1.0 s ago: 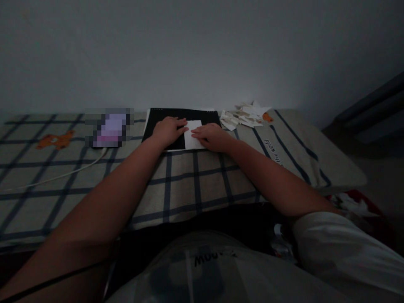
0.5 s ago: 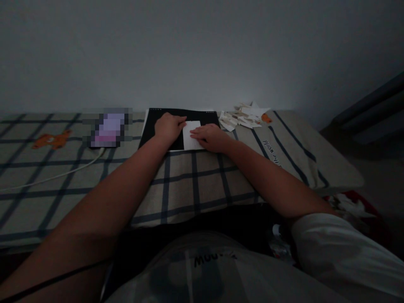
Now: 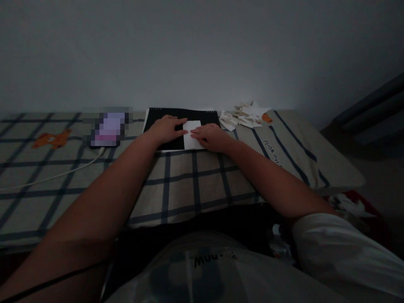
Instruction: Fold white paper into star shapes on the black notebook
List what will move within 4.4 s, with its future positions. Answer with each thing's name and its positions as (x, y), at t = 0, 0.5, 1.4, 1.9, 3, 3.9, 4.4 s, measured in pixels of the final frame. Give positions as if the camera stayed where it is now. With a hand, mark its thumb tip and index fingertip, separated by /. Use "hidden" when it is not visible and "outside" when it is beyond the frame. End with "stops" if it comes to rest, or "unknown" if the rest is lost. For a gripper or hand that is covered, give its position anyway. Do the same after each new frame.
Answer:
white folded paper sheet: (192, 136) (192, 135) (192, 135) (192, 135) (194, 133) (194, 129) (194, 127)
left hand: (186, 131)/(186, 119) (188, 149)/(187, 121) (183, 128)/(187, 124) (184, 126)/(186, 121) (190, 143)/(190, 125) (192, 145)/(191, 135) (191, 142)/(190, 126)
right hand: (196, 139)/(188, 137) (197, 140)/(189, 137) (197, 139)/(188, 137) (197, 139)/(188, 137) (197, 149)/(188, 131) (197, 140)/(194, 139) (206, 132)/(195, 128)

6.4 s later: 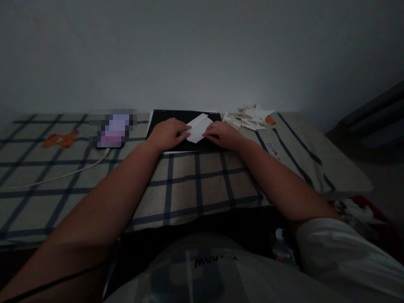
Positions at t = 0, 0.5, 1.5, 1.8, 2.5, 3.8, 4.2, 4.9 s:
left hand: (189, 134)/(190, 128) (193, 138)/(194, 130) (190, 129)/(190, 131) (188, 128)/(186, 124) (185, 127)/(184, 126) (189, 130)/(190, 108) (194, 121)/(192, 114) (199, 127)/(194, 125)
right hand: (206, 137)/(201, 138) (209, 128)/(202, 121) (207, 128)/(202, 121) (210, 125)/(205, 121) (210, 126)/(208, 124) (198, 128)/(200, 130) (195, 132)/(200, 134) (196, 131)/(204, 136)

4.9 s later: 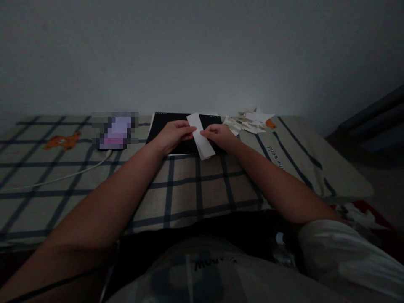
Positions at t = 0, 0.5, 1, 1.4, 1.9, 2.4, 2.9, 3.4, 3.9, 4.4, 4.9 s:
white folded paper sheet: (200, 136) (199, 138) (198, 138) (196, 138) (190, 129) (193, 127) (195, 133) (195, 133) (195, 135) (198, 141) (199, 142)
left hand: (200, 129)/(195, 128) (198, 118)/(191, 127) (202, 126)/(195, 127) (199, 124)/(193, 127) (185, 113)/(180, 118) (181, 115)/(178, 118) (186, 131)/(190, 125) (202, 146)/(202, 133) (195, 136)/(191, 126) (196, 145)/(198, 132) (195, 141)/(197, 130)

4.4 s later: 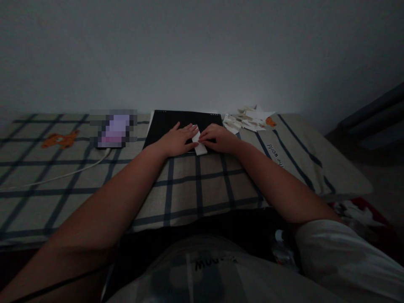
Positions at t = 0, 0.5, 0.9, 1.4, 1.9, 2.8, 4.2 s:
white folded paper sheet: (198, 140) (198, 140) (198, 141) (198, 140) (198, 141) (199, 141) (194, 133)
right hand: (201, 143)/(196, 146) (201, 143)/(195, 142) (200, 141)/(196, 144) (201, 139)/(195, 135) (202, 141)/(197, 140) (202, 138)/(196, 137) (198, 145)/(196, 145)

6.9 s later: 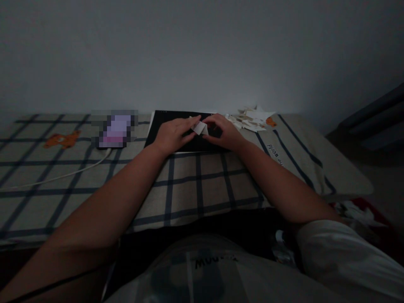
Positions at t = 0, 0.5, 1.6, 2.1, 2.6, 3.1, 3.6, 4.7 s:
left hand: (193, 133)/(200, 118) (192, 133)/(199, 118) (180, 139)/(185, 136) (182, 134)/(182, 133) (182, 127)/(178, 132) (181, 126)/(174, 131) (181, 127)/(172, 132) (180, 119)/(178, 107)
right hand: (202, 137)/(199, 125) (202, 140)/(198, 127) (211, 142)/(206, 143) (208, 140)/(207, 142) (206, 135)/(212, 140) (203, 140)/(209, 141) (207, 134)/(207, 135) (209, 138)/(201, 120)

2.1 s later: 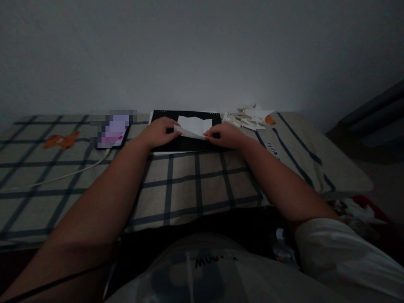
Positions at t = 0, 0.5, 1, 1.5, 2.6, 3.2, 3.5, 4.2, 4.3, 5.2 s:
white folded paper sheet: (193, 127) (193, 131) (193, 128) (192, 130) (191, 127) (202, 148) (201, 143) (194, 140) stops
left hand: (180, 134)/(181, 133) (181, 127)/(177, 131) (180, 126)/(173, 130) (179, 127)/(171, 131) (179, 119)/(177, 106) (195, 133)/(195, 118) (195, 125)/(194, 122) (195, 124)/(189, 130) stops
right hand: (208, 139)/(206, 141) (205, 134)/(211, 139) (202, 139)/(208, 140) (206, 133)/(206, 134) (208, 137)/(200, 119) (197, 131)/(202, 132) (200, 126)/(206, 129) (198, 125)/(204, 130) stops

